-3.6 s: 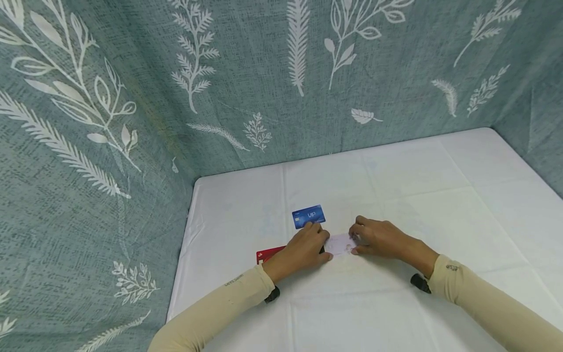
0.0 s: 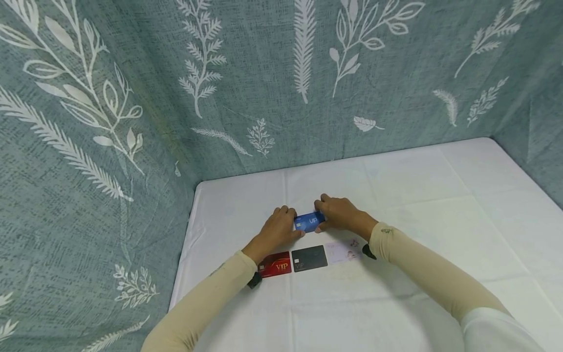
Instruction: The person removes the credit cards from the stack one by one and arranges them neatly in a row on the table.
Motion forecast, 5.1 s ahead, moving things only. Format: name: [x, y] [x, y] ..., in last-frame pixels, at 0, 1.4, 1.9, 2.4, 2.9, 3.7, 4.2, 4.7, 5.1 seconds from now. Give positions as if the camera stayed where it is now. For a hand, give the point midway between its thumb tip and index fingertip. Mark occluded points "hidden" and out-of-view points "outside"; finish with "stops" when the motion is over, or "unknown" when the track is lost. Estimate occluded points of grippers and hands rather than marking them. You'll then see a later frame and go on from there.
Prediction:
blue VIP credit card: [309, 222] [308, 222] [309, 222] [308, 222] [310, 221] [314, 221] [318, 221] [323, 222] [324, 224]
left hand: [289, 222] [290, 222] [290, 223] [289, 222] [289, 222] [294, 222] [297, 222] [301, 224] [302, 226]
right hand: [304, 219] [304, 219] [304, 219] [304, 218] [304, 217] [309, 218] [312, 218] [317, 219] [318, 220]

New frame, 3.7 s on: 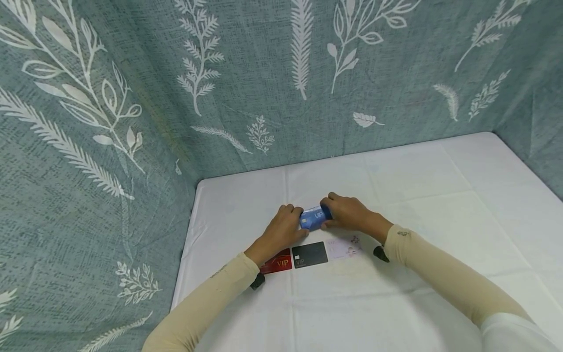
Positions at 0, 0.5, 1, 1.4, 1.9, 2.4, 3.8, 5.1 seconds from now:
blue VIP credit card: [314, 218] [318, 218] [323, 219] [324, 221] [328, 223] [333, 226] [347, 231] [360, 234]
left hand: [294, 219] [297, 219] [301, 221] [302, 223] [306, 225] [311, 229] [323, 232] [336, 236]
right hand: [309, 215] [313, 215] [317, 216] [319, 217] [322, 220] [327, 224] [341, 228] [354, 233]

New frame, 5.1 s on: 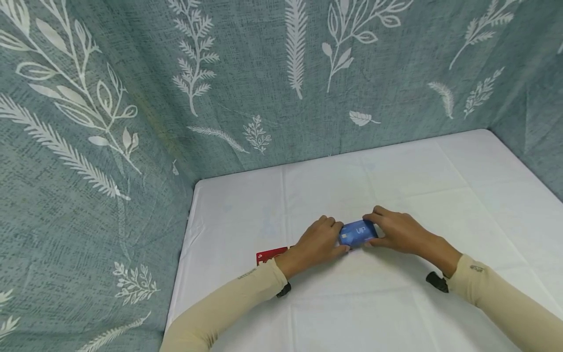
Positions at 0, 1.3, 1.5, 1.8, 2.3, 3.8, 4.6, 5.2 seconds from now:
blue VIP credit card: [356, 233] [368, 234] [370, 234] [371, 235] [375, 233] stops
left hand: [333, 235] [342, 236] [343, 236] [345, 236] [348, 235] stops
right hand: [351, 231] [362, 232] [364, 232] [365, 232] [369, 231] stops

